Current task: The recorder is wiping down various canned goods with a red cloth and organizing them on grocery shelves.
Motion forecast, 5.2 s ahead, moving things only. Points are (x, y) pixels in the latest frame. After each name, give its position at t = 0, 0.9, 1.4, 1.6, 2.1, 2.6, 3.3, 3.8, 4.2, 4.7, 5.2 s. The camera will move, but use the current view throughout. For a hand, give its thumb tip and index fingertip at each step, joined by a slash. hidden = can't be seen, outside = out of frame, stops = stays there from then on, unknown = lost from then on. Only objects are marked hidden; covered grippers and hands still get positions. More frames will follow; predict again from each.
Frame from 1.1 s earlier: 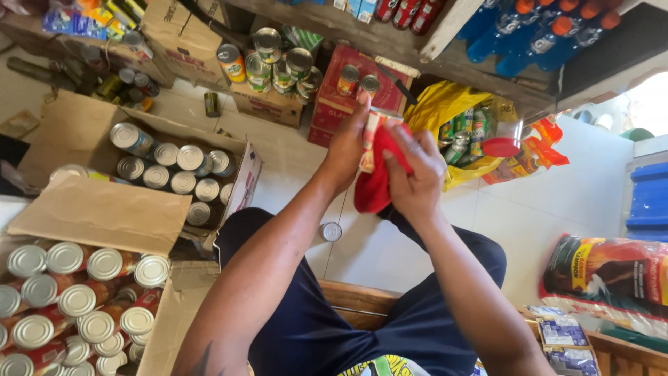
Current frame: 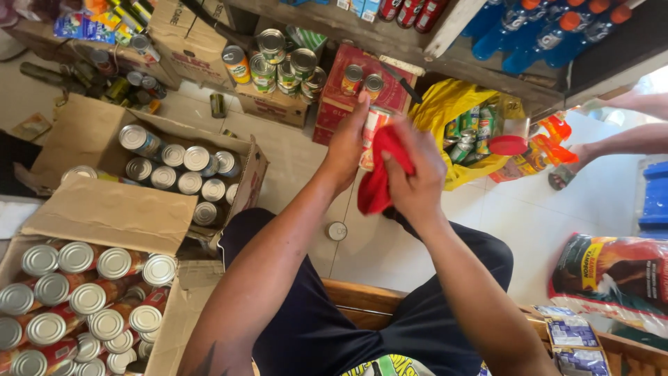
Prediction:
orange Lucky 7 can: (374, 134) (378, 127) (373, 130) (372, 135) (379, 130) (379, 132) (374, 150) (377, 146) (383, 145) (379, 139) (343, 130)
red cloth: (381, 174) (376, 181) (373, 181) (383, 170) (375, 184) (376, 187) (388, 172) (382, 183) (372, 196) (374, 222) (370, 274)
left hand: (366, 95)/(389, 110) (360, 96)/(381, 107) (361, 93)/(385, 108) (366, 93)/(391, 112) (362, 88)/(388, 112) (372, 89)/(384, 93) (380, 102)/(386, 102) (380, 98)/(393, 103) (382, 100)/(403, 123) (364, 92)/(392, 102) (322, 99)/(340, 116)
right hand: (384, 150)/(392, 119) (380, 159)/(394, 142) (379, 158)/(392, 143) (391, 138)/(408, 123) (378, 156)/(397, 143) (385, 159)/(402, 146) (394, 138)/(412, 128) (395, 150)/(407, 141) (376, 182)/(396, 168) (377, 203)/(386, 195) (365, 249)/(368, 245)

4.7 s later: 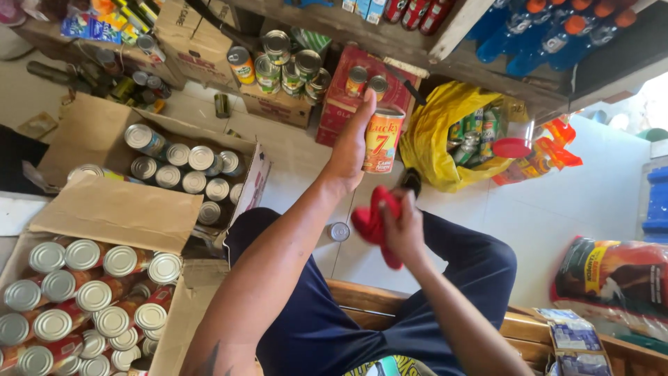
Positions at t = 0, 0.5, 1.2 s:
orange Lucky 7 can: (383, 141) (347, 131) (336, 163)
red cloth: (379, 223) (375, 275) (365, 270)
left hand: (368, 94)/(397, 104) (326, 101)/(345, 117) (330, 129)/(333, 141)
right hand: (381, 205)/(390, 197) (370, 251)/(373, 246) (361, 259)/(364, 247)

